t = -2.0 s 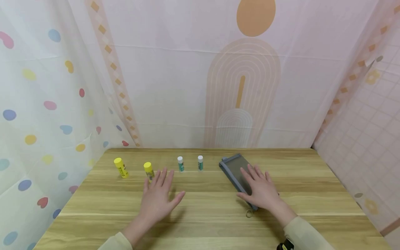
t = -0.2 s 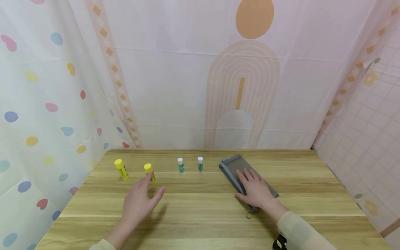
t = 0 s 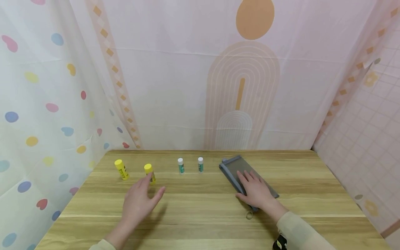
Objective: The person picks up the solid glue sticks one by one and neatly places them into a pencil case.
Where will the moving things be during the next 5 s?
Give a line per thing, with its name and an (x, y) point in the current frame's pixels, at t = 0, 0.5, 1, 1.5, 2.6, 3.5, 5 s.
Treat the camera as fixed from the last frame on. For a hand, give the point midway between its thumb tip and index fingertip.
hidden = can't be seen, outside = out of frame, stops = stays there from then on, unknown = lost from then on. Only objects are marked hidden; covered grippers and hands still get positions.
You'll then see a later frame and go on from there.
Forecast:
yellow glue stick: (150, 172) (150, 172) (150, 172) (150, 172) (150, 172) (150, 173) (159, 179)
left hand: (149, 179) (147, 179) (144, 178) (140, 176) (136, 171) (140, 169) (147, 172)

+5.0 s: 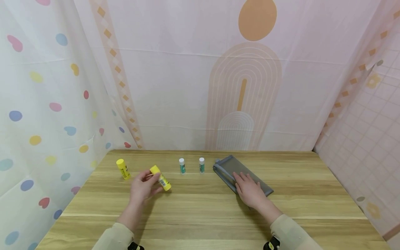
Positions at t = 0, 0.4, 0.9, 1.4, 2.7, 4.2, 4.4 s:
yellow glue stick: (161, 178) (170, 180) (181, 182) (193, 182) (221, 184) (227, 182) (228, 182)
left hand: (149, 172) (157, 173) (169, 175) (180, 175) (209, 176) (215, 175) (214, 174)

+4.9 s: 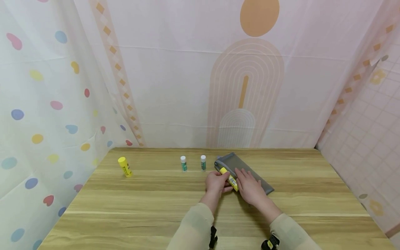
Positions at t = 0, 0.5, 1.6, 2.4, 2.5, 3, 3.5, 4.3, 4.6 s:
yellow glue stick: hidden (231, 179) (237, 168) stops

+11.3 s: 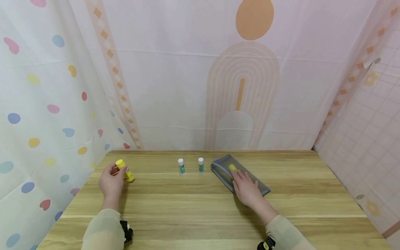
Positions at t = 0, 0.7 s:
yellow glue stick: (126, 171) (133, 166)
left hand: (113, 164) (122, 160)

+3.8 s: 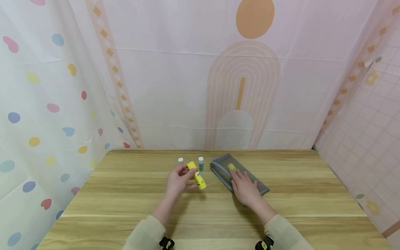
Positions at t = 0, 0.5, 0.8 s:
yellow glue stick: (197, 176) (208, 177) (213, 178)
left hand: (186, 168) (196, 168) (201, 170)

